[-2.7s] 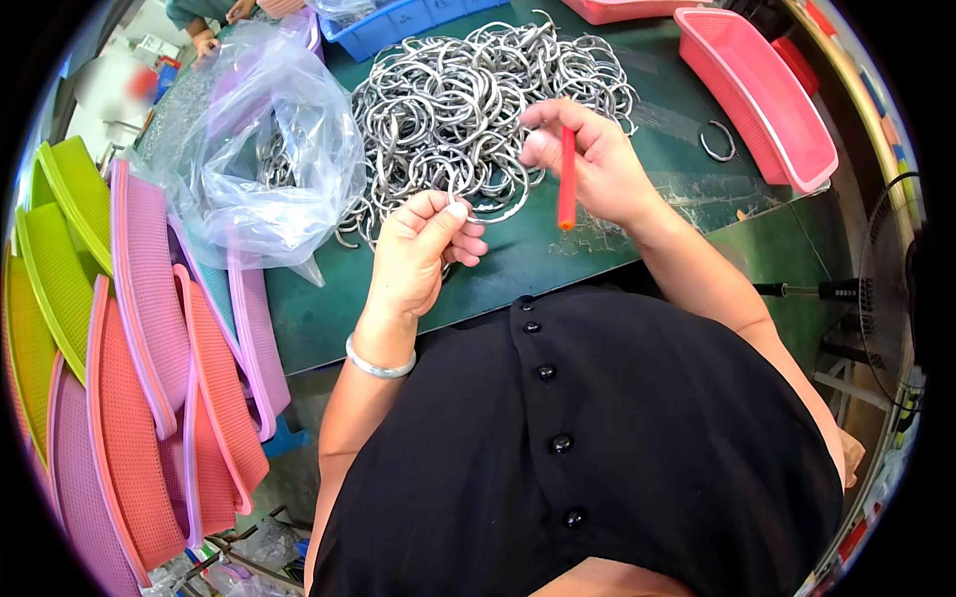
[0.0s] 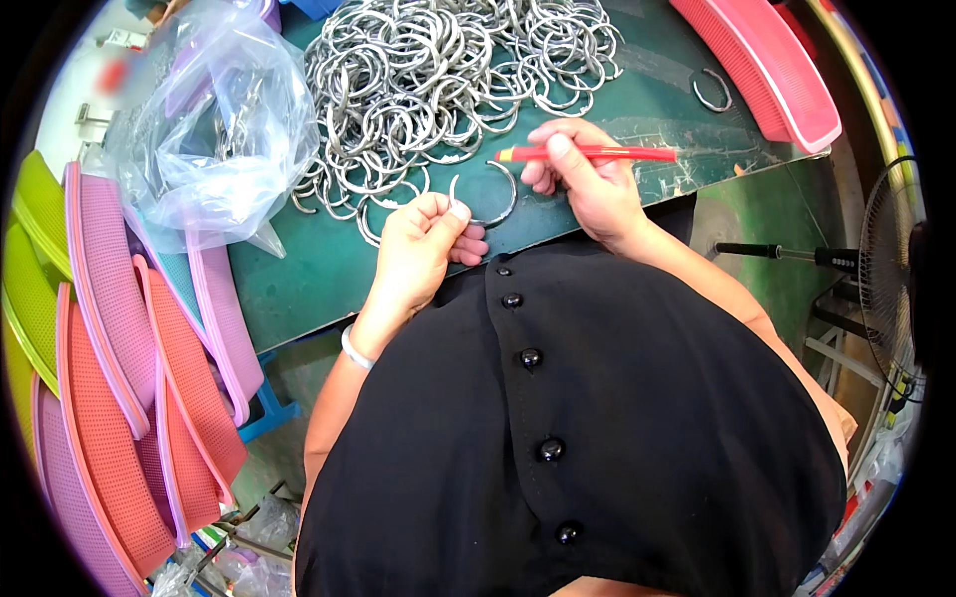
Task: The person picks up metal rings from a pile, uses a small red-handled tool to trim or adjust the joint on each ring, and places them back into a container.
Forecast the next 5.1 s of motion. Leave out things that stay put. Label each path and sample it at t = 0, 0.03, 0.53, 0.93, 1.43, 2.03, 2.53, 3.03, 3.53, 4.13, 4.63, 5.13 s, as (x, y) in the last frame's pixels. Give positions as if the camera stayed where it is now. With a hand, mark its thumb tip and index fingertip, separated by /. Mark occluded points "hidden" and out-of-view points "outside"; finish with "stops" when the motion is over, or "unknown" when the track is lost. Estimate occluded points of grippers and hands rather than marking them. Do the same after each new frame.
red grease pencil: (586, 154) (592, 149) (582, 148) (581, 148) (583, 171) (537, 186) (568, 110) (564, 114) (566, 149) (599, 152) (798, 46) (589, 32)
open silver metal ring: (484, 193) (484, 193) (475, 167) (489, 170) (466, 169) (433, 175) (450, 134) (450, 131) (474, 162) (532, 159) (776, 55) (768, 61)
left hand: (462, 204)/(468, 216) (462, 205)/(468, 216) (449, 205)/(443, 206) (461, 207)/(456, 196) (423, 187)/(421, 159) (437, 181)/(445, 159) (406, 161)/(423, 162) (404, 158)/(417, 156) (428, 191)/(433, 176) (454, 189)/(459, 167) (444, 210)/(444, 184) (451, 216)/(449, 195)
right hand: (549, 142)/(534, 144) (557, 134)/(537, 134) (524, 149)/(512, 124) (525, 155)/(520, 131) (525, 167)/(520, 144) (477, 191)/(467, 167) (499, 112)/(486, 89) (500, 115)/(482, 98) (525, 145)/(511, 134) (569, 139)/(557, 127) (795, 27)/(793, 17) (572, 36)/(572, 16)

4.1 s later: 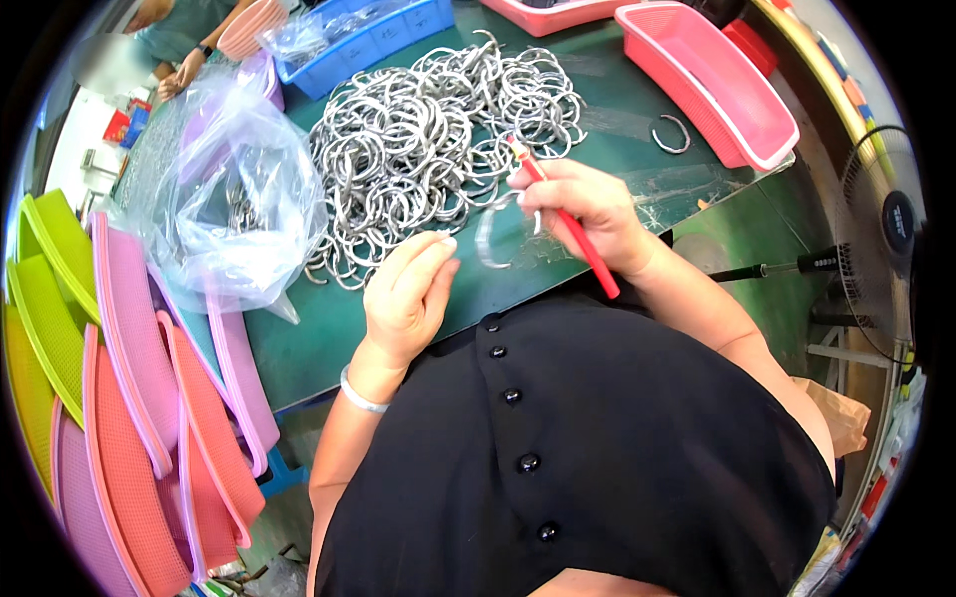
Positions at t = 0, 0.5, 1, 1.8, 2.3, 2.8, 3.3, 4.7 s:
red grease pencil: (565, 215) (744, 66) (554, 101) (588, 75) (530, 155) (516, 189) (513, 208) (510, 207)
open silver metal ring: (508, 230) (723, 83) (712, 94) (712, 94) (712, 94) hidden hidden hidden
open silver metal ring: hidden hidden (526, 92) (533, 64) (445, 183) (430, 211) (433, 225) (450, 235)
left hand: (446, 259)/(449, 241) (439, 278)/(438, 255) (446, 283)/(443, 265) (448, 279)/(442, 262) (410, 230)/(408, 203) (410, 232)/(421, 218) (406, 243)/(403, 219) (441, 272)/(426, 218)
right hand: (540, 207)/(527, 199) (739, 47)/(736, 38) (539, 107)/(537, 88) (541, 63)/(548, 58) (473, 168)/(480, 152) (461, 209)/(467, 189) (477, 222)/(472, 206) (477, 241)/(464, 197)

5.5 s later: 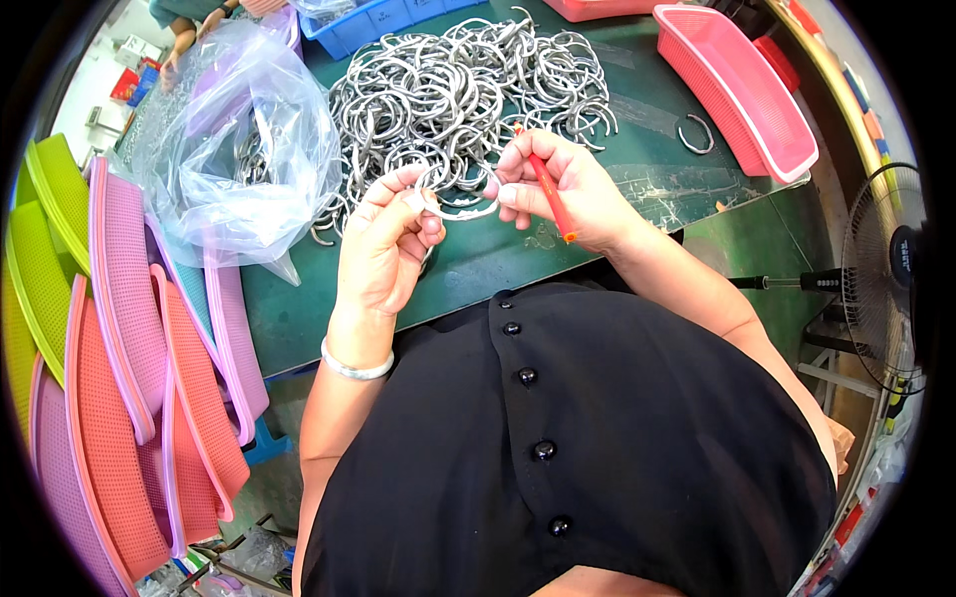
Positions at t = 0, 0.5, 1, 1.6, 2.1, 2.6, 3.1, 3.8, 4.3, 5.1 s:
red grease pencil: (545, 182) (548, 183) (543, 194) (524, 210) (560, 187) (559, 191) (559, 193) (570, 200) (558, 199) (516, 200)
open silver metal ring: (459, 190) (463, 191) (467, 198) (464, 209) (489, 197) (511, 210) (486, 198) (496, 217) (474, 206) (455, 200)
left hand: (414, 195)/(419, 168) (421, 200)/(426, 174) (436, 205)/(445, 186) (448, 211)/(455, 193) (450, 224)/(450, 202) (480, 243)/(497, 227) (463, 219)/(463, 196) (446, 234)/(464, 217) (457, 231)/(461, 203) (465, 222)/(490, 233)
right hand: (501, 190)/(503, 172) (500, 189)/(506, 169) (494, 204)/(497, 179) (489, 232)/(484, 194) (518, 193)/(517, 175) (521, 194)/(525, 179) (521, 194)/(513, 173) (533, 204)/(534, 200) (523, 200)/(521, 181) (474, 207)/(462, 174)

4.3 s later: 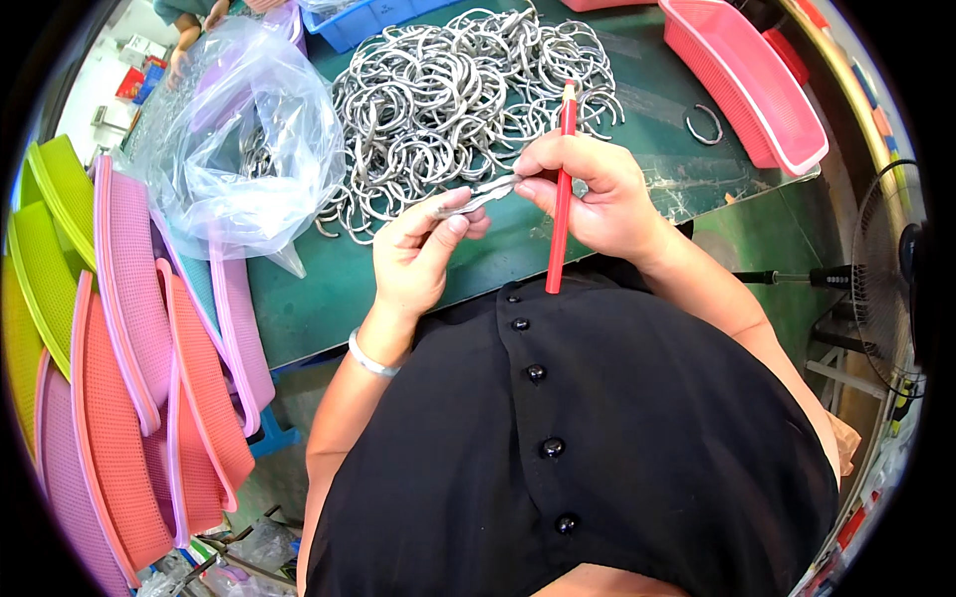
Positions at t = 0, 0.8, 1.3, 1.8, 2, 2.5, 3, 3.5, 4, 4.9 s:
red grease pencil: (563, 188) (520, 189) (541, 185) (574, 165) (567, 171) (564, 175) (566, 177) (571, 185) (569, 183) (572, 159)
open silver metal ring: (478, 196) (458, 190) (468, 193) (486, 161) (491, 156) (475, 151) (471, 152) (478, 165) (477, 165) (200, 164)
left hand: (461, 221)/(465, 193) (470, 212)/(495, 224) (471, 210)/(499, 205) (481, 209)/(480, 191) (506, 203)/(502, 200) (470, 167)/(481, 171) (423, 158)/(446, 168) (426, 172)/(451, 186) (433, 179)/(455, 187) (178, 155)/(168, 144)
right hand: (527, 190)/(525, 170) (477, 196)/(464, 163) (498, 191)/(483, 159) (528, 149)/(514, 135) (520, 154)/(505, 142) (517, 163)/(503, 154) (522, 166)/(516, 159) (527, 176)/(525, 169) (523, 179)/(524, 168) (557, 157)/(556, 143)

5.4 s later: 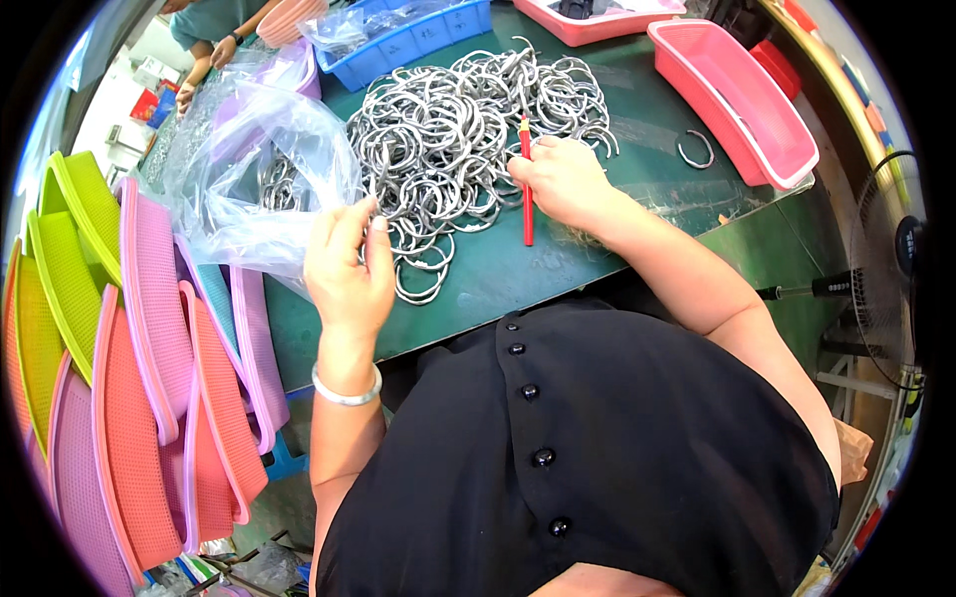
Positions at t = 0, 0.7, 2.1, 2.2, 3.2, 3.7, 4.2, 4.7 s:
red grease pencil: (527, 181) (550, 156) (579, 160) (571, 174) (557, 197) (551, 213) (549, 221) (559, 228)
open silver metal ring: (500, 161) (499, 158) (485, 125) (478, 138) (469, 210) (472, 220) (492, 234) (474, 237)
left hand: (375, 220)/(373, 200) (424, 250)/(425, 233) (466, 253)/(466, 231) (467, 247)/(467, 225) (433, 230)/(448, 240) (455, 242)/(455, 247) (490, 269)/(477, 262) (446, 260)/(445, 240)
right hand: (526, 180)/(531, 177) (529, 152)/(534, 144) (517, 142)/(524, 160) (511, 153)/(515, 170) (510, 189)/(489, 179) (507, 206)/(490, 191) (507, 215)/(498, 205) (522, 217)/(509, 210)

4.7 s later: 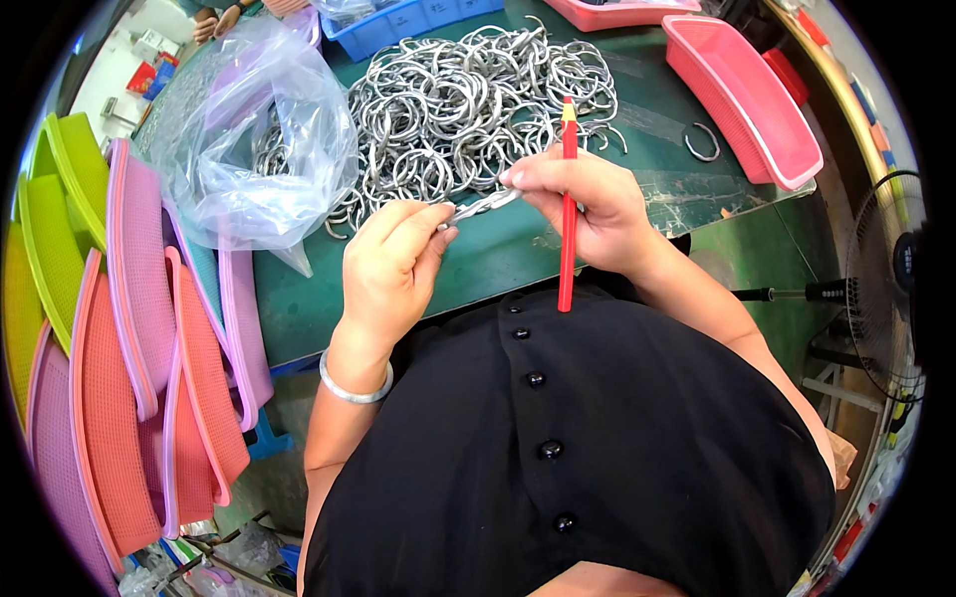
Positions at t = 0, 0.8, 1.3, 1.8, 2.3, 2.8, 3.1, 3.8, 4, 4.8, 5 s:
red grease pencil: (569, 203) (552, 216) (554, 182) (547, 182) (545, 186) (554, 199) (555, 195) (460, 237) (454, 238) (453, 184) (447, 169)
open silver metal ring: (480, 207) (460, 215) (472, 192) (471, 187) (470, 189) (483, 212) (452, 192) hidden hidden hidden hidden
left hand: (447, 230)/(448, 209) (455, 226)/(459, 216) (430, 209)/(452, 221) (423, 207)/(451, 207) (420, 205)/(448, 207) (444, 225)/(438, 193) (418, 219)/(399, 181) (324, 228)/(324, 213) (403, 265)/(399, 249) (418, 262)/(417, 247) (415, 261)/(414, 249)
right hand: (530, 190)/(519, 181) (511, 218)/(502, 204) (511, 171)/(498, 158) (515, 170)/(499, 154) (514, 174)/(496, 157) (528, 195)/(522, 195) (533, 198)/(536, 190) (454, 243)/(452, 236) (451, 242)/(449, 236) (443, 186)/(444, 185) (432, 177)/(434, 174)

